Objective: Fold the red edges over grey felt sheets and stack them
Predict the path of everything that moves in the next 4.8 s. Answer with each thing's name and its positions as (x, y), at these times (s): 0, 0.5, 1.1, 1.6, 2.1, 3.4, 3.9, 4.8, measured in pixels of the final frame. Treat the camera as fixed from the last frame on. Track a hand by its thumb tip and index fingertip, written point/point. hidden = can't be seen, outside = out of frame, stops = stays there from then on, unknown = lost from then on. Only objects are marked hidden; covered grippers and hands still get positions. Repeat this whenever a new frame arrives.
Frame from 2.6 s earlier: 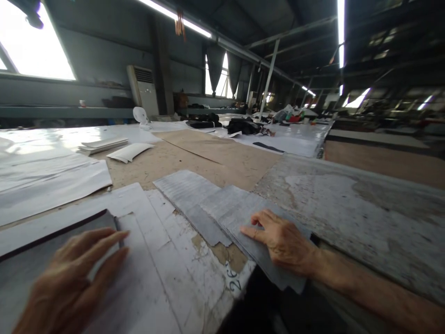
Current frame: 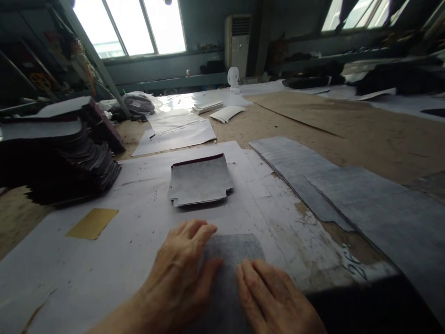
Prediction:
grey felt sheet with red edge: (224, 288) (223, 283) (225, 280) (226, 277) (228, 278) (226, 286) (199, 287) (188, 277)
left hand: (209, 255)/(215, 232) (233, 241)/(246, 239) (244, 239)/(257, 242) (243, 243)/(261, 244) (243, 245)/(259, 244) (214, 246)/(227, 244) (194, 246)/(209, 242) (164, 249)/(183, 240)
right hand: (260, 292)/(239, 274) (254, 285)/(238, 277) (254, 289)/(239, 273) unknown

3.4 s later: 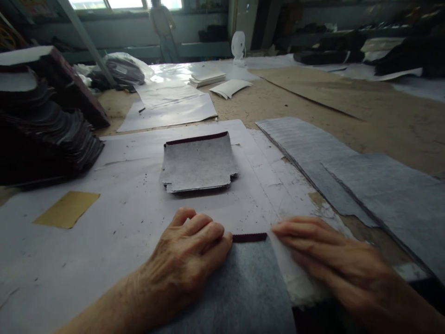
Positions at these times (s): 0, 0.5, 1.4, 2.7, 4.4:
grey felt sheet with red edge: (233, 292) (201, 294) (188, 281) (187, 271) hidden
left hand: (218, 243)/(234, 239) (193, 242)/(211, 238) (156, 243)/(180, 235) (159, 283)/(176, 269) unknown
right hand: (306, 240)/(280, 233) (249, 257)/(226, 239) (211, 246)/(193, 238) (188, 246)/(165, 238) unknown

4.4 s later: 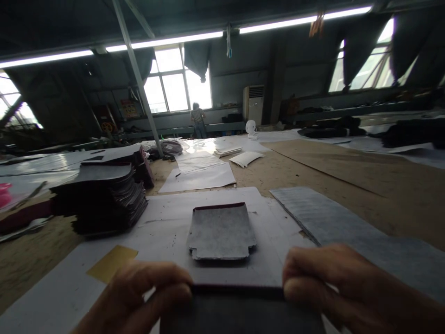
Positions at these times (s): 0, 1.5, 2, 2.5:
grey felt sheet with red edge: (407, 264) (407, 264) (407, 264) outside

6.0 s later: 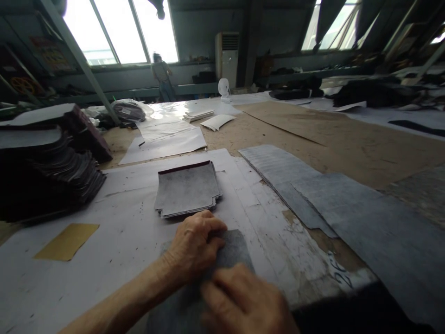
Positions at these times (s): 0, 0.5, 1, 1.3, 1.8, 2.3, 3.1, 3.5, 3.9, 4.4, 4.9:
grey felt sheet with red edge: (205, 283) (223, 276) (221, 271) (220, 272) (220, 273) (211, 276) (195, 277) (184, 279) (178, 279) (175, 277) (180, 271)
left hand: (219, 238)/(228, 233) (223, 234)/(239, 241) (224, 241)/(240, 240) (226, 245)/(240, 240) (227, 245)/(239, 240) (195, 246)/(213, 239) (201, 249)/(213, 242) (173, 244)/(192, 242) (176, 252)/(193, 247) (156, 250)/(175, 248) (156, 250)/(171, 252)

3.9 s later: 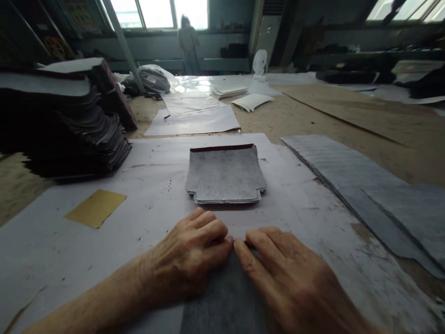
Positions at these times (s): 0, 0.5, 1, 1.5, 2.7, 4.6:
grey felt sheet with red edge: (233, 297) (232, 295) (240, 288) (237, 284) (233, 281) outside
left hand: (216, 250)/(236, 249) (192, 242)/(215, 245) (194, 244)/(210, 249) (186, 237)/(202, 239) (187, 287)/(204, 264) (184, 290)/(191, 258)
right hand: (266, 261)/(239, 247) (255, 258)/(226, 242) (230, 251)/(212, 252) (232, 246)/(207, 235) (231, 247)/(202, 233) unknown

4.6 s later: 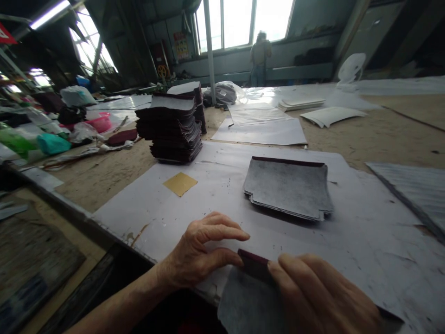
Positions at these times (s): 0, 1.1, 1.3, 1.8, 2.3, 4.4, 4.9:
grey felt sheet with red edge: (282, 306) (270, 277) (270, 277) (268, 274) (269, 281) hidden hidden
left hand: (245, 258)/(253, 239) (257, 233)/(261, 240) (258, 234)/(261, 242) (251, 235)/(255, 243) (250, 238)/(257, 247) unknown

